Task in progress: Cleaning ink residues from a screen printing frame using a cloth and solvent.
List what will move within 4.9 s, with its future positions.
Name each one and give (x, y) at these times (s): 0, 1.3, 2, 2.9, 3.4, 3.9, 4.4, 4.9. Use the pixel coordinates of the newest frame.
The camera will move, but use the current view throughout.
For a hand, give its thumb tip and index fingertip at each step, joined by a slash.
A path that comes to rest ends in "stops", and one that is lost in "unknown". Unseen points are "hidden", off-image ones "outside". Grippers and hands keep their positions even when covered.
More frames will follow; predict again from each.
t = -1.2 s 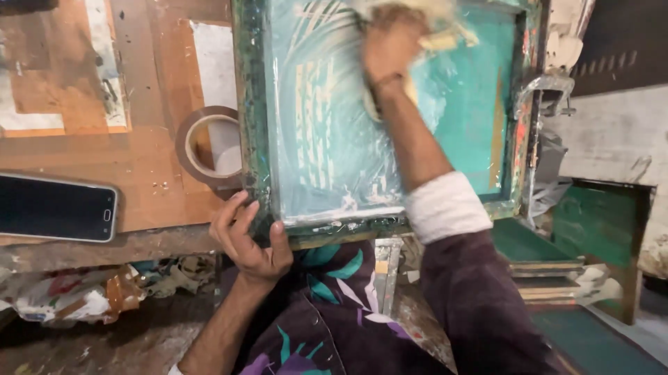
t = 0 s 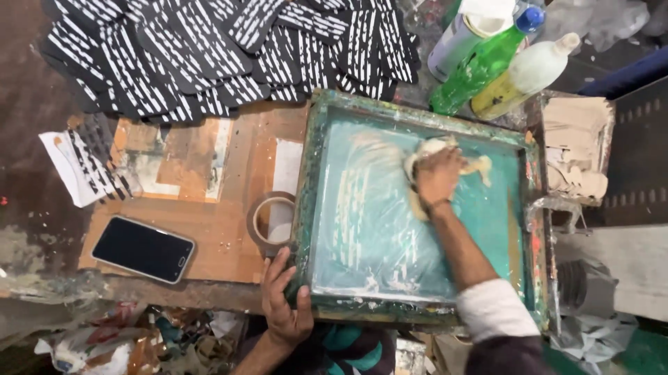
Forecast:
pale yellow cleaning cloth: (436, 161) (378, 148) (425, 271) (361, 242) (441, 269) (357, 235) (355, 230) (418, 188)
left hand: (303, 287)/(291, 269) (306, 289)/(295, 275) (301, 293)/(289, 276) (296, 292)/(296, 282) (294, 290)/(290, 278) (297, 289)/(292, 278) (297, 289)/(289, 278) (303, 290)/(295, 278)
right hand: (426, 158)/(447, 146) (360, 136)/(355, 123) (420, 312)/(397, 306) (338, 261)/(316, 256) (444, 287)/(433, 287) (377, 287)/(348, 256) (379, 246)/(368, 231) (426, 214)/(419, 200)

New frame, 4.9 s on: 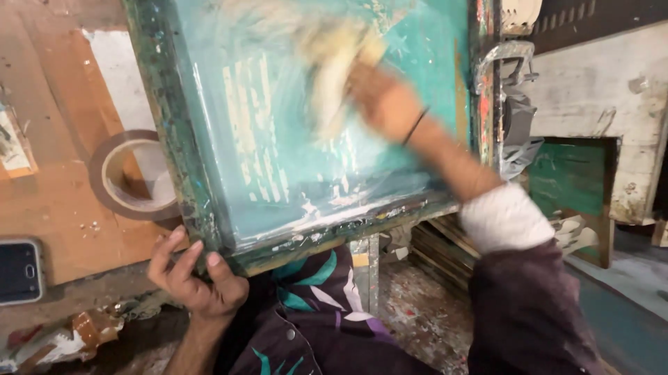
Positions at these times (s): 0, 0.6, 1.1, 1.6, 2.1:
pale yellow cleaning cloth: (336, 63) (353, 133) (266, 30) (244, 32) (209, 36)
right hand: (353, 98)/(341, 80) (385, 122)/(360, 121) (280, 94)/(266, 75) (266, 43)/(236, 35) (246, 44)/(213, 30)

